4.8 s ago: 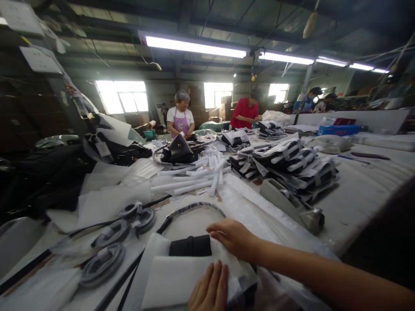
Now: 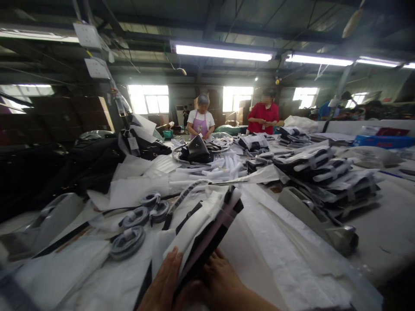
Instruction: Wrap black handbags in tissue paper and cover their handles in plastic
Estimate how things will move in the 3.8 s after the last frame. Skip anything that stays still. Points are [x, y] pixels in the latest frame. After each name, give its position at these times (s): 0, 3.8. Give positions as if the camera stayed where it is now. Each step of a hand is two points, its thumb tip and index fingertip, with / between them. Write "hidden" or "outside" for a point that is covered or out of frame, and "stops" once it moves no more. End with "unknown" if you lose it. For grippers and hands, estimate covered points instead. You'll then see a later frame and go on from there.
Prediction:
black handbag with white wrapping: [198, 238] [220, 270]
left hand: [181, 279]/[180, 259] outside/[209, 310]
right hand: [190, 287]/[186, 258] outside

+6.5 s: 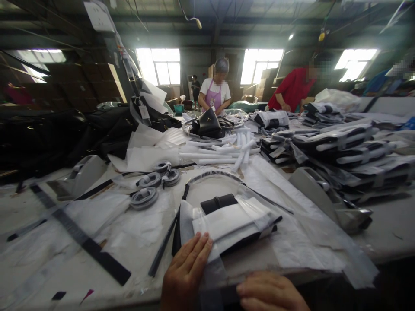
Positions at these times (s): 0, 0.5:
narrow tissue paper strip: [210, 255] [201, 236]
right hand: outside/[238, 296] [214, 256]/[209, 249]

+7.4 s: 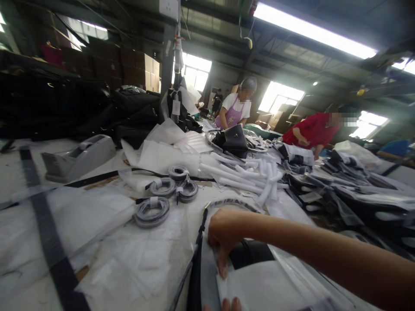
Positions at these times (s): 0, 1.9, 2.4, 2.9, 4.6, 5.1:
black handbag with white wrapping: [253, 281] hidden [261, 279] outside hidden hidden
coiled strap in plastic: [178, 174] [178, 174] [178, 174] [178, 174] [178, 171] [183, 163]
right hand: [223, 278]/[225, 252] [264, 261]/[255, 241] unknown

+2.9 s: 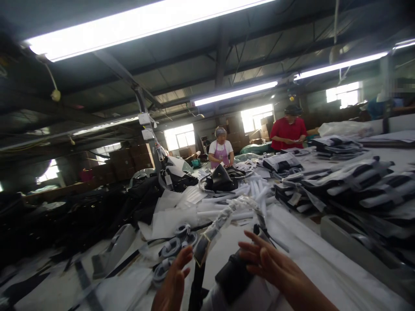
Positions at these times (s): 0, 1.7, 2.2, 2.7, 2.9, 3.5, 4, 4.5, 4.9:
black handbag with white wrapping: [237, 285] hidden hidden [216, 285] [230, 305] outside [241, 308] stops
coiled strap in plastic: [183, 231] [181, 228] [179, 221] [202, 238] [221, 254] [210, 244] [213, 243] [216, 246] [216, 245]
right hand: [260, 250]/[244, 237] [179, 226]/[182, 225] [172, 216]/[174, 220] unknown

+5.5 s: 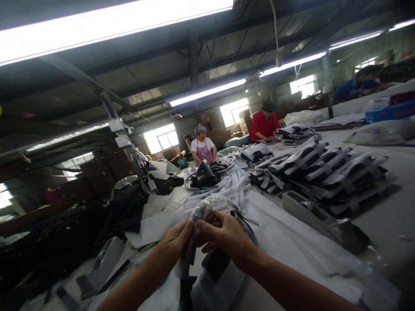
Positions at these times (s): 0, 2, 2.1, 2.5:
right hand: [198, 221]/[202, 227] [241, 219]/[239, 215] [243, 219]/[241, 216] [239, 215]/[238, 212]

